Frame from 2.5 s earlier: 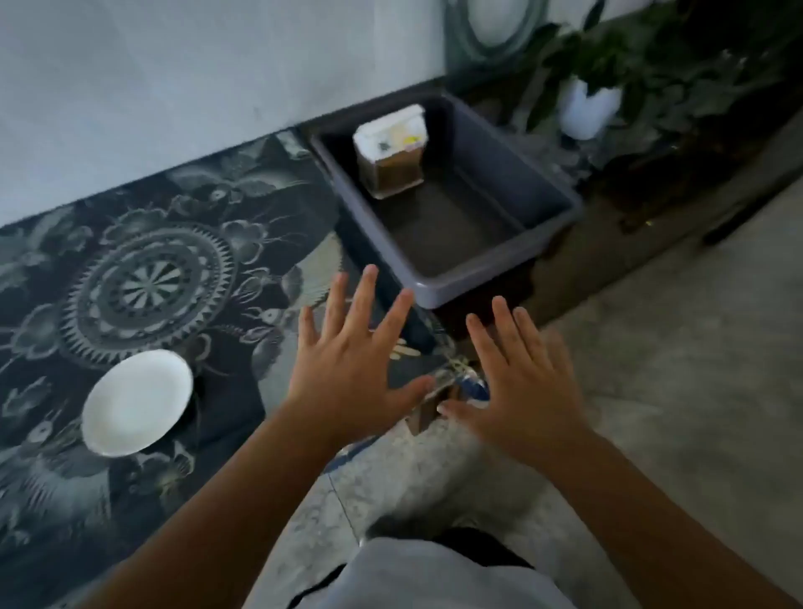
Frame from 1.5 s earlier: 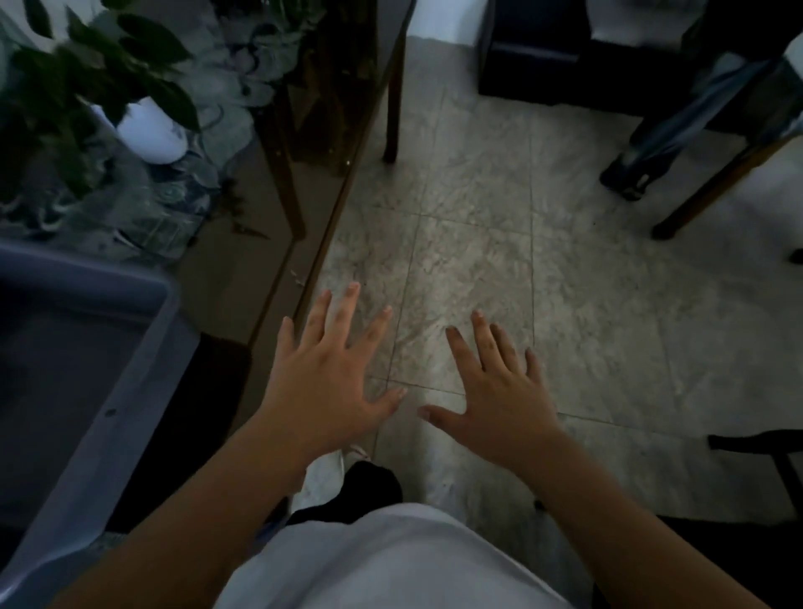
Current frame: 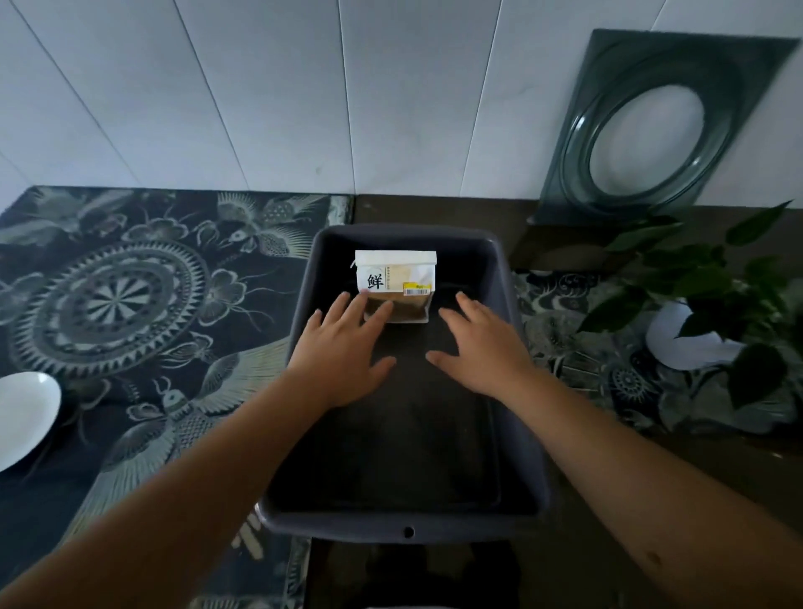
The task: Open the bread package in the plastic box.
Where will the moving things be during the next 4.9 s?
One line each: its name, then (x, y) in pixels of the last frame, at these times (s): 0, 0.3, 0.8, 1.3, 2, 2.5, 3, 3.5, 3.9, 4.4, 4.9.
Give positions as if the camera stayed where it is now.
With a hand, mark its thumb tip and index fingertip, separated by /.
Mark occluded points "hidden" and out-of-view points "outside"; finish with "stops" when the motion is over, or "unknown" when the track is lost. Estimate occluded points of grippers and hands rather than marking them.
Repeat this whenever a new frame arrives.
white paper bread bag: (395, 285) (402, 284) (397, 287) (403, 349) (406, 458) (405, 464) (403, 467) (405, 470) (405, 471) stops
left hand: (393, 357)/(388, 295) (382, 283)/(394, 248) (373, 267)/(377, 256) (365, 331)/(380, 318) (370, 468)/(376, 448) (369, 482)/(381, 455) (374, 451)/(386, 449) (373, 465)/(378, 457) (376, 470)/(391, 449) (380, 474)/(386, 468) (375, 471)/(395, 459)
right hand: (426, 351)/(443, 304) (415, 268)/(421, 248) (412, 261)/(415, 258) (424, 330)/(426, 326) (437, 470)/(429, 458) (436, 481)/(422, 453) (437, 475)/(418, 447) (433, 463)/(411, 439) (430, 472)/(416, 452) (410, 476)/(409, 466) (425, 460)/(414, 466)

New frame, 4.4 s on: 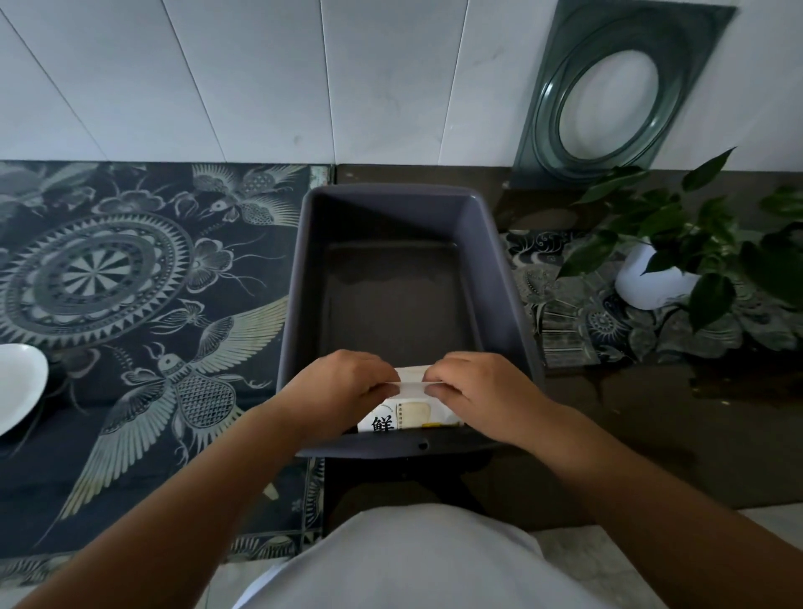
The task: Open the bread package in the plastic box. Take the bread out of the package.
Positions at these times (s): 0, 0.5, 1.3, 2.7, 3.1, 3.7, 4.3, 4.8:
white paper bread bag: (410, 401) (414, 402) (413, 359) (424, 362) (424, 359) (420, 361) (430, 361) (436, 361)
left hand: (398, 384)/(401, 382) (394, 381)/(410, 371) (373, 417)/(395, 407) (411, 396)/(374, 382) (358, 372)/(377, 372) (359, 384)/(392, 383) (350, 398)/(377, 387) (375, 400)/(391, 349)
right hand: (425, 385)/(422, 380) (437, 371)/(428, 377) (428, 356)/(428, 302) (457, 391)/(454, 323) (462, 373)/(444, 320) (396, 370)/(396, 367) (382, 379)/(393, 368) (385, 365)/(393, 352)

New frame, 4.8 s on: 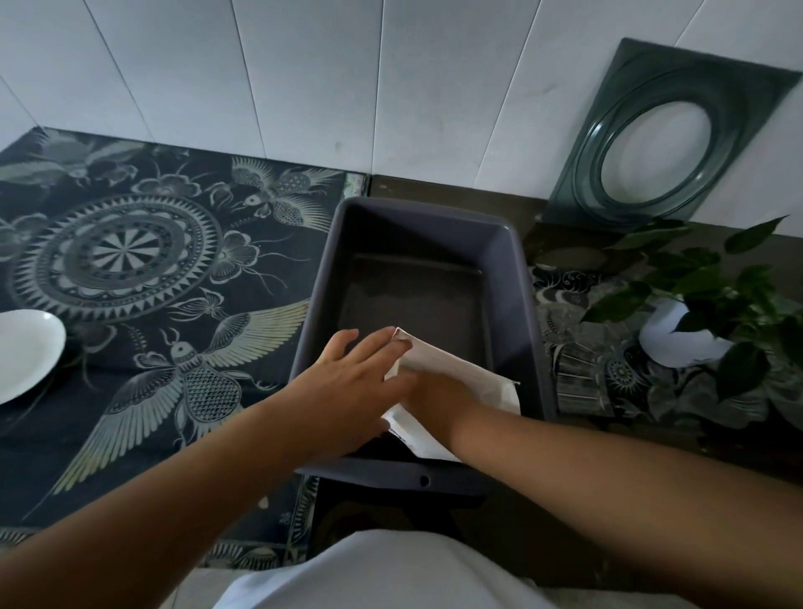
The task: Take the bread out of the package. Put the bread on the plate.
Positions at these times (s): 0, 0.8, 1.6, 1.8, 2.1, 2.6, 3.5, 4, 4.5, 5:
white paper bread bag: (449, 396) (478, 409) (374, 388) stops
stack of brown bread slices: hidden (457, 339) (483, 331) (491, 305) (496, 296) (457, 357) outside outside outside outside
left hand: (383, 429)/(407, 379) (420, 428)/(423, 319) (465, 365)/(422, 256) (479, 324)/(456, 241) (484, 294)/(461, 249) (452, 336)/(436, 320) unknown
right hand: (397, 391)/(405, 378) (466, 350)/(460, 317) (449, 313)/(423, 262) (448, 283)/(419, 225) (450, 253)/(421, 167) (479, 399)/(476, 321) outside outside outside outside

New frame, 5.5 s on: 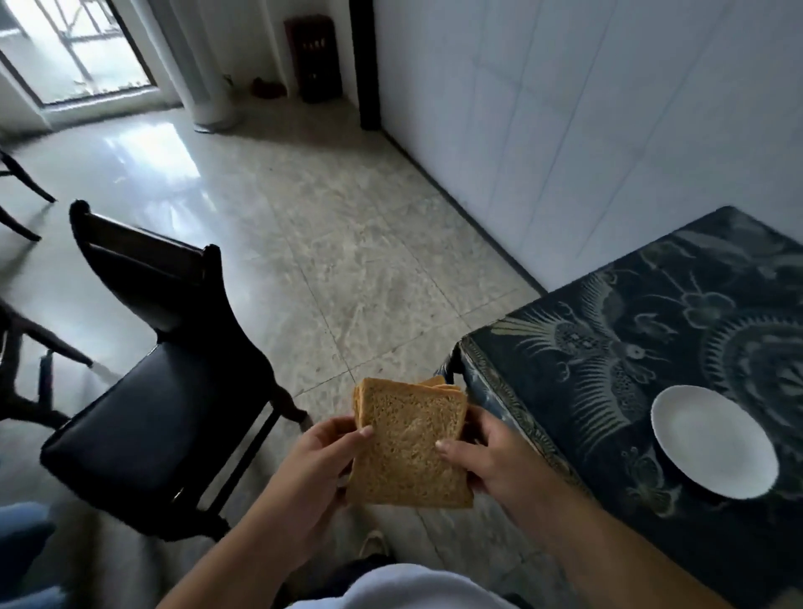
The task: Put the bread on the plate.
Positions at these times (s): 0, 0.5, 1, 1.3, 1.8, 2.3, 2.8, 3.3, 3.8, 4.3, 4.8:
stack of brown bread slices: (410, 443) (590, 471) (699, 521) (710, 486) (716, 443) (751, 432) (748, 412) (738, 415) (735, 419) stops
left hand: (376, 430)/(382, 427) (568, 430)/(571, 432) (675, 472)/(669, 459) (689, 440)/(677, 430) (700, 407)/(697, 403) (730, 405)/(729, 396) (739, 389)/(737, 385) (735, 412)/(718, 391) (730, 408)/(717, 388) (723, 410)/(718, 394) (716, 414)/(708, 395)
right hand: (434, 439)/(430, 417) (618, 492)/(638, 482) (730, 549)/(767, 549) (742, 511)/(779, 513) (737, 465)/(777, 470) (771, 449)/(800, 451) (757, 427)/(779, 432) (740, 416)/(760, 428) (735, 427)/(763, 442) (733, 425)/(766, 440) (727, 432)/(769, 441)

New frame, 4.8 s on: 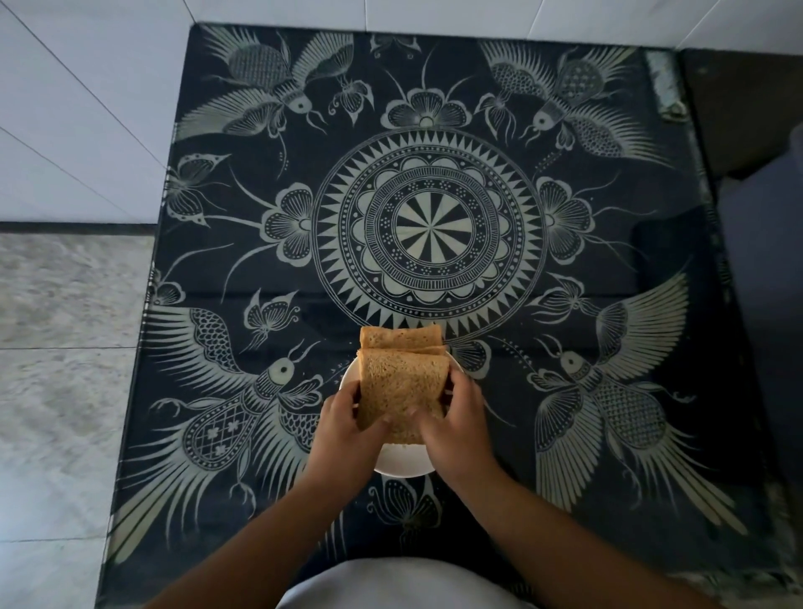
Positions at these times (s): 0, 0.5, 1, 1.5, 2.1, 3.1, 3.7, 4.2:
stack of brown bread slices: (401, 385) (403, 388) (402, 405) (403, 410) (406, 413) (408, 412) (406, 412) (409, 420)
left hand: (386, 411)/(368, 375) (388, 419)/(364, 378) (386, 460)/(365, 417) (388, 462)/(368, 418) (390, 420)/(382, 378) (405, 453)/(381, 399) (408, 453)/(390, 411) (405, 463)/(392, 418)
right hand: (409, 405)/(440, 358) (408, 410)/(444, 366) (413, 441)/(437, 399) (414, 454)/(436, 410) (449, 401)/(469, 370) (423, 429)/(435, 388) (429, 435)/(448, 399) (425, 449)/(427, 415)

